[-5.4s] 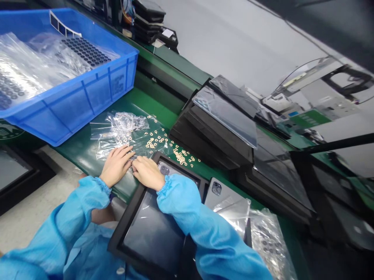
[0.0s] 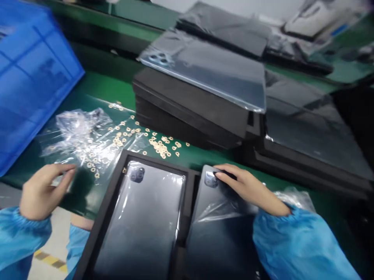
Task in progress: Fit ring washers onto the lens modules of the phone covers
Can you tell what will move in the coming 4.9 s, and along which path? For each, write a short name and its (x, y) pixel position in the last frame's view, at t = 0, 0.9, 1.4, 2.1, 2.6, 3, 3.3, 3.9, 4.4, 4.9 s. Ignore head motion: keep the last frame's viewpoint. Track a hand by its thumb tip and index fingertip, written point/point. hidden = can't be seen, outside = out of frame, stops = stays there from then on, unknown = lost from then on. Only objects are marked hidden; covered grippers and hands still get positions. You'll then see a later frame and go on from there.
gray tablet back cover with clear film: (222, 233) (222, 233) (222, 233) (222, 233) (222, 233) (222, 233) (222, 233) (271, 247) (269, 277) outside
small ring washer: hidden hidden (94, 210) (140, 227) (225, 173) (216, 172) hidden hidden hidden hidden
right hand: (217, 172)/(212, 169) (97, 177)/(97, 179) (87, 214)/(83, 217) (141, 233)/(140, 232) (229, 173)/(230, 178) (220, 176)/(218, 181) (224, 175)/(214, 172) (283, 187)/(284, 191) outside/(268, 264) outside/(195, 255)

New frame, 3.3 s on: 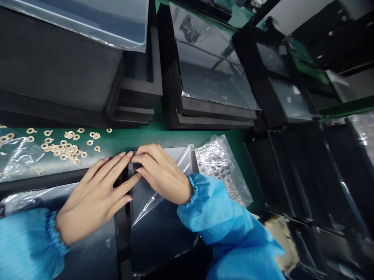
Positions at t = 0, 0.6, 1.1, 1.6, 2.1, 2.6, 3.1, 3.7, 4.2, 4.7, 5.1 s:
gray tablet back cover with clear film: (162, 214) (178, 250) outside hidden hidden hidden hidden hidden hidden hidden hidden
left hand: (129, 194)/(143, 173) (148, 203)/(140, 166) outside/(120, 213) unknown
right hand: (143, 163)/(134, 162) (180, 166)/(185, 167) (209, 273)/(193, 237) outside outside outside outside outside outside outside outside

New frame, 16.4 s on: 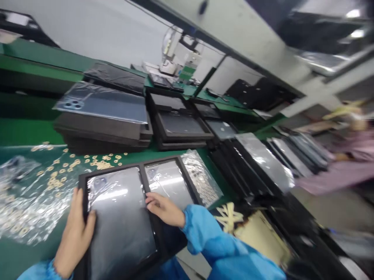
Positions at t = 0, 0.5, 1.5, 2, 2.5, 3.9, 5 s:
gray tablet back cover with clear film: (122, 222) (124, 216) (117, 216) (117, 216) hidden (104, 214) (104, 214)
small dark adhesive patch: (203, 8) (203, 8) (203, 8) (203, 8) (195, 1) (92, 182) (95, 178)
right hand: (147, 207)/(146, 200) (143, 197)/(145, 201) (107, 176)/(104, 176) (116, 180)/(114, 176) (190, 43)/(181, 26) (96, 180)/(94, 184) (93, 180)/(94, 183)

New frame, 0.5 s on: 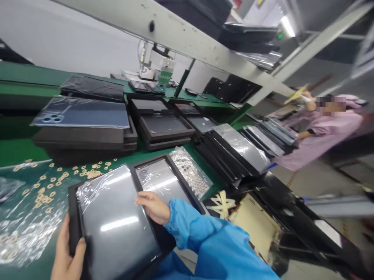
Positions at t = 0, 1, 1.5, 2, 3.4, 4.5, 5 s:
gray tablet back cover with clear film: (117, 222) (110, 222) (110, 223) hidden (92, 220) stops
small dark adhesive patch: (152, 26) (152, 26) (152, 26) (147, 26) (80, 193) (82, 189) (124, 23)
right hand: (133, 198)/(137, 202) (96, 185)/(92, 185) (105, 187)/(103, 184) (148, 58)/(139, 45) (84, 191)/(83, 195) (81, 191)/(83, 194) (124, 30)/(122, 31)

